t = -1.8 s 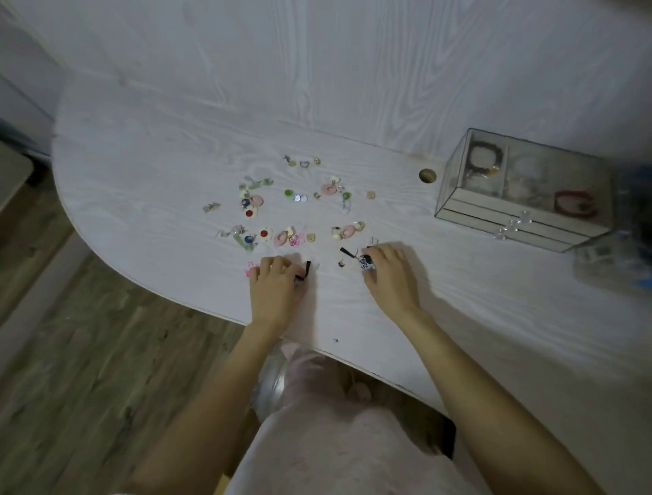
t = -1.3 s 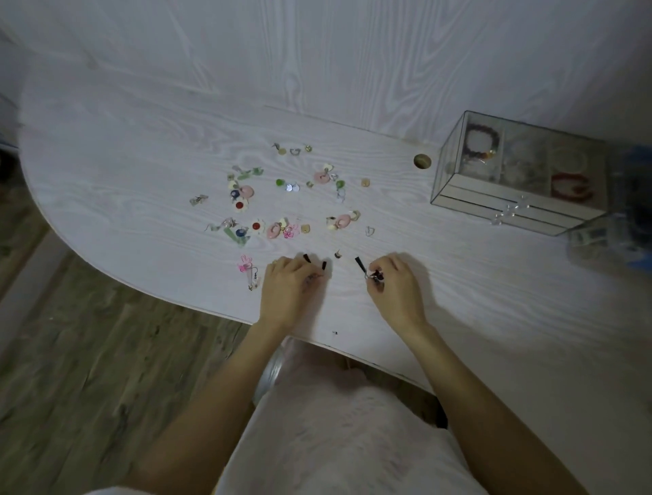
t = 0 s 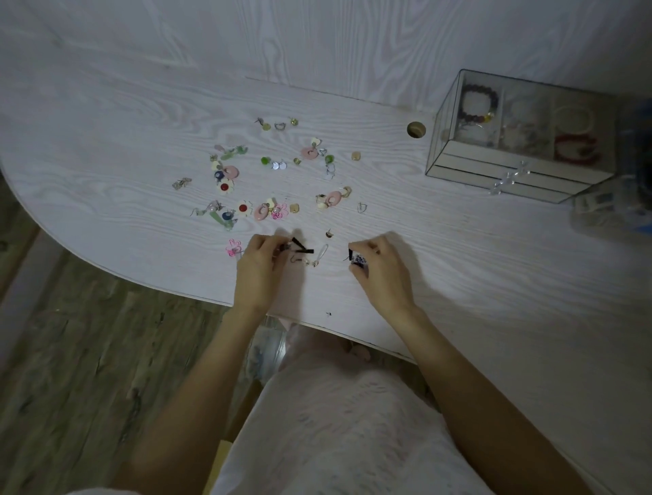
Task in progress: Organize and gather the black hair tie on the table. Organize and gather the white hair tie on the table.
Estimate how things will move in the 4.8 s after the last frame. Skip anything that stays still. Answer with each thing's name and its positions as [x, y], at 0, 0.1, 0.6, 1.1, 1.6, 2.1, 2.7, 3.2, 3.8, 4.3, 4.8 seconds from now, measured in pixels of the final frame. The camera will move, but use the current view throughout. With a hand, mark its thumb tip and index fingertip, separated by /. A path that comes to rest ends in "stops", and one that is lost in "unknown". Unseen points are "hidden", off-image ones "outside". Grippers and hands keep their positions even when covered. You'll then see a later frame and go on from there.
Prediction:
black ribbon earring: [291, 247] [283, 246] [343, 239] [390, 268] [408, 277] [403, 280] stops
black ribbon earring: [358, 259] [358, 258] [378, 264] [411, 275] [417, 281] [409, 281] stops
white dangling hook earring: [243, 262] [243, 262] [243, 262] [243, 262] [243, 262] [243, 262] [243, 259] [272, 278] [358, 285] [358, 291] [358, 294]
white dangling hook earring: [314, 258] [314, 258] [314, 258] [314, 258] [314, 258] [314, 258] [304, 264] [318, 267] [367, 282] [367, 291] [366, 292]
left hand: [285, 250]/[285, 239] [280, 246]/[279, 238] [344, 240]/[347, 242] [388, 281]/[397, 245] [400, 286]/[409, 261] [348, 281]/[359, 266] [248, 262]/[231, 253] [273, 284]/[268, 274] [348, 291]/[354, 272] [347, 293]/[355, 281] [261, 214]/[259, 204]
right hand: [353, 265]/[352, 245] [353, 263]/[352, 248] [377, 268]/[378, 258] [402, 287]/[428, 250] [411, 282]/[415, 269] [399, 263]/[397, 248] [308, 268]/[312, 265] [314, 273]/[313, 259] [362, 294]/[361, 273] [360, 298]/[360, 281] [343, 221]/[334, 215]

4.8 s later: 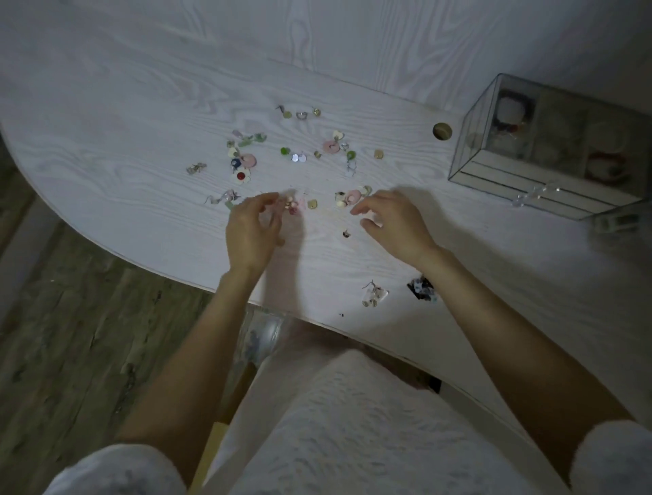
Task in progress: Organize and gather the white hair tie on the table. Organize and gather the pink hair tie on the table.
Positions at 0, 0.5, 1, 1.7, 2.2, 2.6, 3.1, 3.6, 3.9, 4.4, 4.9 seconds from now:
pink ring earring with cream flower: [282, 203] [274, 196] [343, 248] [391, 244] [393, 244] [393, 253] stops
pink ring earring with cream flower: [351, 197] [349, 199] [383, 235] [401, 251] [402, 246] [398, 250] stops
bright pink flower earring: [249, 237] [249, 237] [249, 237] [249, 237] [249, 237] [249, 237] [250, 237] [250, 237] [247, 239] [253, 258] [304, 278]
bright pink flower earring: [293, 206] [293, 206] [293, 206] [293, 206] [293, 206] [293, 206] [293, 206] [294, 211] [292, 203] [315, 253] [333, 272]
left hand: [280, 209]/[277, 198] [269, 193]/[270, 193] [346, 255]/[346, 243] [386, 245]/[388, 234] [387, 243]/[392, 232] [368, 246]/[377, 235] [290, 211]/[287, 196] [253, 241]/[248, 232] [252, 238]/[251, 235] [255, 260]/[257, 237] [302, 281]/[303, 269]
right hand: [363, 222]/[353, 215] [352, 201]/[351, 189] [380, 237]/[378, 230] [395, 258]/[396, 239] [397, 258]/[397, 235] [399, 254]/[392, 228] [313, 187]/[304, 175] [296, 211]/[288, 202] [292, 196]/[286, 176] [319, 247]/[313, 239] [336, 277]/[327, 265]

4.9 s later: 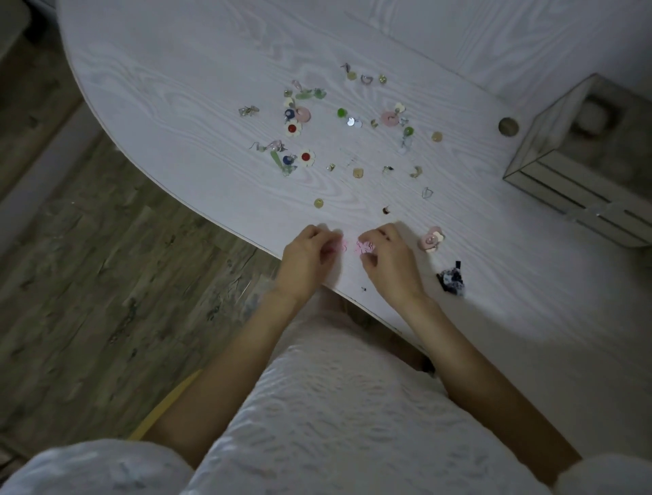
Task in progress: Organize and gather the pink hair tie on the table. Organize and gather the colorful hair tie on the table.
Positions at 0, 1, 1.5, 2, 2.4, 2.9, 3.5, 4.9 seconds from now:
bright pink flower earring: [335, 246] [360, 267] stops
bright pink flower earring: [365, 247] [376, 264] stops
red, white and blue flower earring: [290, 121] [290, 121] [293, 122] [293, 130] [300, 129] [383, 225] [371, 203] [384, 220]
red, white and blue flower earring: [300, 158] [300, 158] [304, 158] [329, 146] [375, 168] [435, 226] [405, 217] [395, 218]
left hand: [332, 249]/[336, 237] [302, 195]/[306, 184] [299, 127]/[285, 116] [297, 132]/[289, 131] [301, 130]/[298, 125] [394, 228]/[388, 225] [376, 205]/[377, 188] [371, 220]/[377, 205]
right hand: [368, 253]/[361, 238] [355, 211]/[351, 181] [307, 162]/[304, 147] [322, 147]/[328, 141] [360, 164]/[374, 163] [424, 226]/[432, 220] [398, 220]/[402, 207] [395, 224]/[395, 203]

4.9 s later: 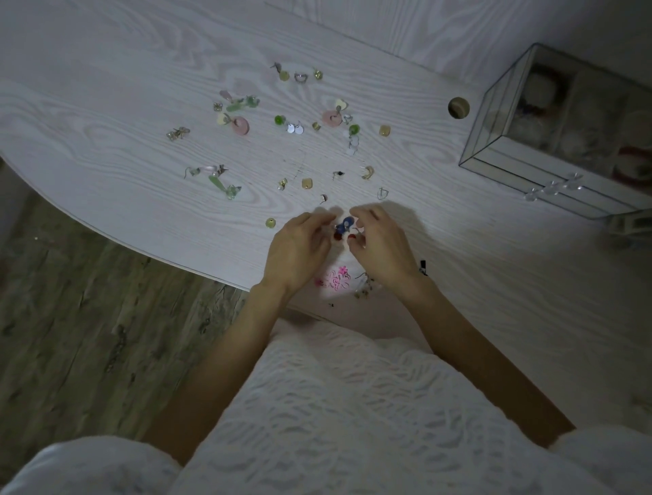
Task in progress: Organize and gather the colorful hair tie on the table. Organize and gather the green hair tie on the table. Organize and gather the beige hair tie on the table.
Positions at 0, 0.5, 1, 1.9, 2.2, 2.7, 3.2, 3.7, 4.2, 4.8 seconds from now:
green bead earring with shiny discs: [288, 126] [288, 126] [288, 126] [288, 126] [289, 124] [283, 127] [277, 238] [286, 260] [289, 267] [289, 267]
green bead earring with shiny discs: [354, 134] [354, 134] [354, 134] [352, 132] [341, 135] [342, 137] [293, 228] [292, 248] stops
left hand: [325, 234]/[331, 216] [301, 194]/[303, 186] [281, 190]/[285, 177] [269, 150]/[265, 144] [289, 124]/[294, 118] [287, 121]/[283, 120] [277, 247]/[270, 225] [286, 269]/[280, 253] [278, 269]/[277, 242] [236, 145]/[237, 119]
right hand: [352, 233]/[350, 210] [374, 183]/[366, 167] [319, 193]/[319, 173] [345, 144]/[347, 125] [339, 144]/[335, 130] [336, 139]/[335, 128] [304, 240]/[289, 212] [296, 253]/[282, 234] [299, 244]/[291, 229] [342, 117]/[328, 98]

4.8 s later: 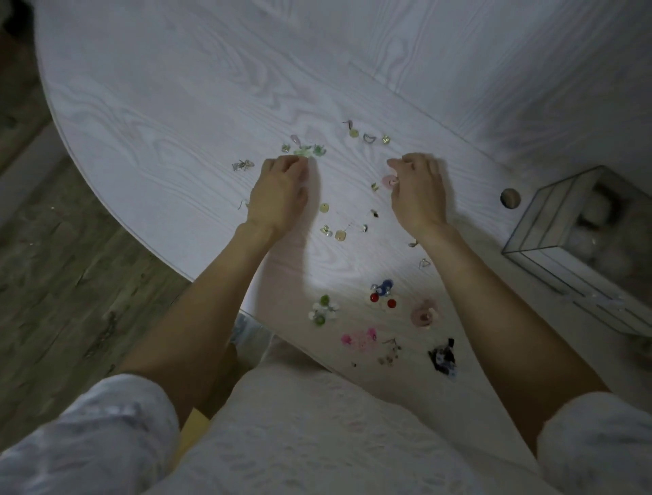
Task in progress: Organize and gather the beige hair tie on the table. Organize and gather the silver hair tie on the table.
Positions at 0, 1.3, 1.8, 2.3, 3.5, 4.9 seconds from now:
beige-pink disc earring: hidden [322, 200] [359, 248] [439, 281] hidden hidden
beige-pink disc earring: [391, 181] [388, 223] [427, 272] [462, 296] [472, 296] [472, 296]
silver heart earring: [424, 264] [424, 264] [424, 264] [424, 264] [424, 264] [433, 248]
left hand: [296, 188]/[303, 163] [326, 206]/[331, 194] [365, 253]/[374, 246] [435, 289]/[439, 276] [387, 237]/[388, 230] [407, 189]/[409, 187]
right hand: [402, 183]/[392, 162] [386, 219]/[385, 215] [428, 267]/[428, 268] [463, 304]/[455, 296] [462, 282]/[460, 263] [431, 248]/[429, 245]

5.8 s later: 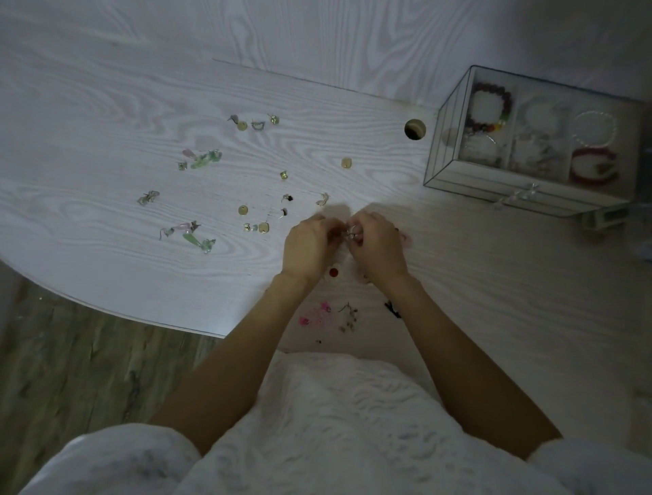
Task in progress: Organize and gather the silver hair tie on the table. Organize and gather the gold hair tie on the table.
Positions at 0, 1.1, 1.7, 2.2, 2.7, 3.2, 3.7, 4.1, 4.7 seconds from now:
gold square earring: [346, 162] [342, 169] [330, 196] [296, 257] [290, 267] stops
gold square earring: [264, 228] [264, 228] [268, 231] [277, 262] [282, 264] stops
gold round earring: [243, 210] [243, 210] [243, 210] [243, 210] [243, 210] [243, 210] [240, 207] [237, 208] [231, 241]
gold round earring: [241, 126] [241, 126] [241, 126] [241, 126] [241, 126] [241, 126] [241, 126] [243, 135] [252, 210]
left hand: [341, 233]/[344, 228] [240, 243]/[243, 215] [262, 241]/[260, 234] [273, 266]/[271, 261] [275, 266]/[275, 264] [246, 248]/[248, 243] [237, 212]/[240, 208] [235, 209]/[236, 207] [229, 245]/[228, 242]
right hand: [352, 234]/[348, 227] [349, 169]/[337, 161] [333, 197]/[327, 189] [296, 254]/[294, 242] [295, 262]/[292, 258] [313, 234]/[303, 227] [271, 151]/[261, 137] [244, 129]/[243, 132] [249, 207]/[246, 207]

